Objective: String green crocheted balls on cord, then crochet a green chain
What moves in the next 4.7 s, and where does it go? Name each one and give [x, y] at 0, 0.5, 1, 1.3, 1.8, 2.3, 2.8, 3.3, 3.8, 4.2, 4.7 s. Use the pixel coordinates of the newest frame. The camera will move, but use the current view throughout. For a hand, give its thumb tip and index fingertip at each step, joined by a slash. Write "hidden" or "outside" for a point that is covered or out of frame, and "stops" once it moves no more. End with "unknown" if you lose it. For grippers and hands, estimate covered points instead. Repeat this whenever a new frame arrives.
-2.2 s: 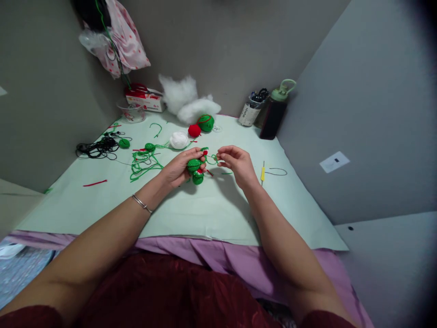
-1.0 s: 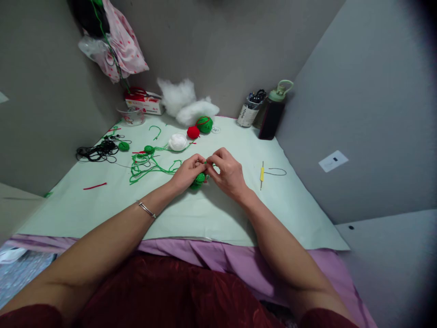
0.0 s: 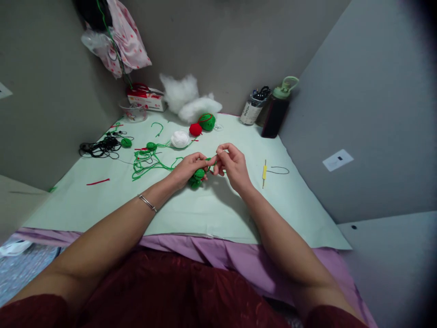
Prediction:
metal yarn needle: [218, 149] [222, 138] [219, 143] [217, 144] [230, 137] [235, 135] [234, 135] [228, 140] hidden hidden hidden
left hand: [215, 161]/[206, 164] [207, 153]/[202, 152] [208, 151]/[204, 151] [208, 151]/[203, 153] [216, 161]/[211, 165] [216, 169]/[215, 166] [218, 172]/[216, 168] [211, 158]/[208, 159] [208, 157]/[203, 157] [210, 164]/[207, 159] [210, 166]/[208, 165]
right hand: [216, 148]/[218, 154] [222, 147]/[221, 146] [219, 148]/[217, 148] [216, 151]/[217, 152] [227, 144]/[228, 145] [233, 141]/[233, 142] [233, 142]/[233, 142] [222, 146]/[228, 149] [212, 162]/[207, 162] [212, 164]/[208, 165] [213, 166]/[211, 169]

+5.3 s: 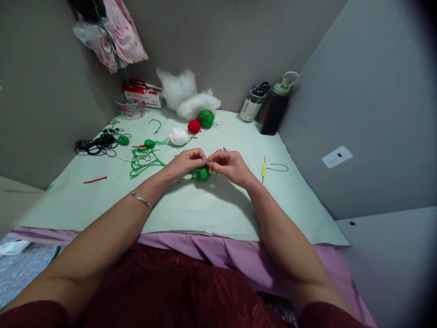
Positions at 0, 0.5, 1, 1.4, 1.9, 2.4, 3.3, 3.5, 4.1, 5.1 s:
green crocheted ball cluster with red trim: [202, 174] [198, 171] [202, 175] [199, 176] [200, 172] [200, 163] [203, 163] [204, 165] [203, 165] [210, 171]
metal yarn needle: hidden [219, 142] [229, 134] [228, 134] [235, 130] [207, 158] [209, 157] hidden hidden hidden
left hand: [207, 163]/[204, 164] [208, 161]/[205, 162] [213, 160]/[217, 159] [215, 165]/[213, 165] [213, 160]/[209, 160] [203, 152]/[199, 148] [208, 152]/[203, 152] [209, 154]/[206, 152] [208, 152]/[204, 153] [213, 160]/[209, 162]
right hand: [208, 165]/[208, 166] [218, 149]/[217, 148] [225, 142]/[224, 142] [226, 142]/[225, 142] [231, 136]/[231, 137] [207, 160]/[210, 162] [208, 157]/[212, 160] [207, 156]/[211, 158] [209, 159]/[209, 158] [216, 150]/[213, 152]

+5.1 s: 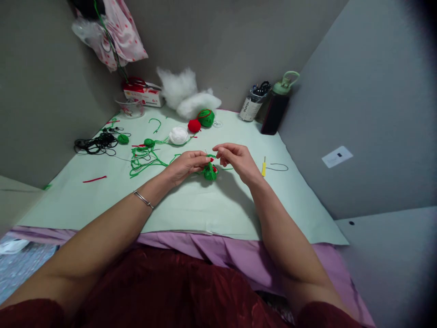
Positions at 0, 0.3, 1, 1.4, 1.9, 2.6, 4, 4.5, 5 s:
green crocheted ball cluster with red trim: [210, 170] [208, 178] [204, 175] [201, 179] [201, 180] [199, 179] [199, 162] [199, 162] [200, 166]
metal yarn needle: hidden hidden hidden [216, 154] [227, 140] hidden [211, 152] stops
left hand: [214, 160]/[210, 162] [216, 167]/[216, 168] [217, 161]/[210, 166] [219, 165]/[211, 169] [222, 168]/[213, 172] [219, 163]/[223, 164] [207, 152]/[206, 148] [208, 156]/[207, 152] [211, 157]/[209, 154]
right hand: [216, 149]/[213, 151] [210, 160]/[211, 164] [215, 150]/[217, 155] [216, 146]/[220, 151] [225, 141]/[229, 148] [235, 135]/[237, 144] [215, 153]/[213, 156] [216, 156]/[215, 159] [211, 156]/[214, 160]

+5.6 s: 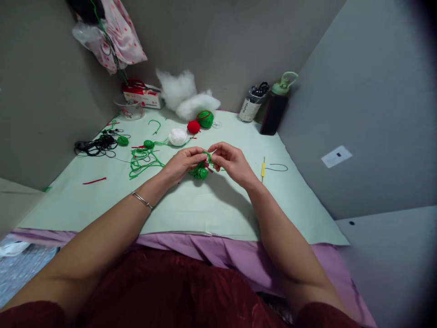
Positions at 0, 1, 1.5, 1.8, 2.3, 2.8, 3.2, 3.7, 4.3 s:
green crocheted ball cluster with red trim: [200, 169] [200, 175] [199, 177] [199, 178] [197, 178] [198, 178] [194, 177] [196, 176] [197, 171]
orange-handled thread snips: [226, 155] [226, 155] [226, 155] [226, 155] [226, 155] [226, 155] [226, 155] [228, 156] [216, 152]
left hand: [211, 155]/[209, 158] [214, 160]/[210, 165] [214, 162]/[209, 167] [215, 164]/[214, 169] [214, 164]/[212, 169] [213, 165]/[210, 166] [211, 167]/[217, 160] [208, 158]/[212, 152] [206, 155]/[206, 140]
right hand: [209, 156]/[209, 153] [213, 153]/[215, 155] [218, 145]/[222, 148] [217, 143]/[223, 150] [224, 142]/[229, 147] [235, 142]/[239, 145] [226, 142]/[231, 147] [230, 160]/[232, 158] [218, 150]/[219, 162]

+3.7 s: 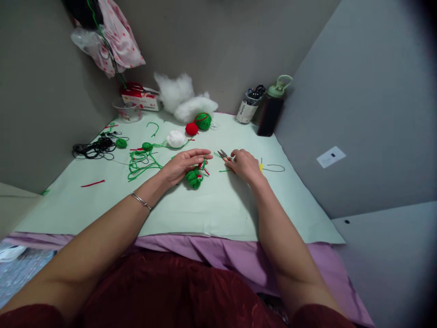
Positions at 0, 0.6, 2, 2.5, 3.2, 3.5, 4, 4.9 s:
green crocheted ball cluster with red trim: [195, 177] [194, 172] [197, 173] [198, 171] [194, 167] [191, 165] [192, 168] [187, 165]
metal yarn needle: hidden hidden hidden hidden hidden [219, 149] [218, 148] [228, 145]
orange-handled thread snips: [226, 158] [213, 153] [207, 156] [214, 162] [221, 162] stops
left hand: [206, 160]/[210, 153] [204, 157]/[204, 142] [205, 160]/[207, 143] [204, 159]/[207, 142] [196, 151]/[196, 134] [190, 144]/[188, 130] [200, 153]/[199, 155] [188, 169]/[191, 161]
right hand: [228, 161]/[230, 160] [216, 151]/[216, 163] [209, 152]/[213, 167] [216, 158]/[214, 156] [223, 154]/[222, 155] [220, 154]/[218, 155] [218, 152]/[218, 154] [227, 150]/[227, 151]

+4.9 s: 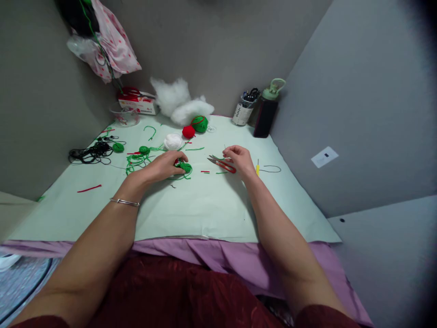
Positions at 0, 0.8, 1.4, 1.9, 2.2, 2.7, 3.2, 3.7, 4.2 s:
green crocheted ball cluster with red trim: [183, 169] [175, 152] [194, 172] stops
metal yarn needle: [225, 148] hidden hidden hidden hidden hidden [204, 156] [206, 152] hidden
orange-handled thread snips: [222, 164] [207, 178] [221, 162] [234, 145] stops
small green crocheted ball with yarn tail: [143, 150] [143, 150] [143, 150] [144, 149] [158, 150] [192, 151] [197, 161] hidden hidden
left hand: [186, 172]/[188, 164] [173, 138]/[176, 138] [200, 160]/[200, 154] [151, 154]/[149, 149] [143, 132]/[135, 125] [194, 147]/[190, 140] [196, 152]/[191, 142] [195, 174]/[208, 174] [205, 157]/[210, 161]
right hand: [224, 152]/[224, 153] [211, 178]/[213, 179] [216, 156]/[218, 158] [215, 155]/[215, 159] [215, 152]/[216, 157] [204, 157]/[205, 162] [208, 154]/[209, 160] [208, 154]/[209, 161] [202, 158]/[205, 163]

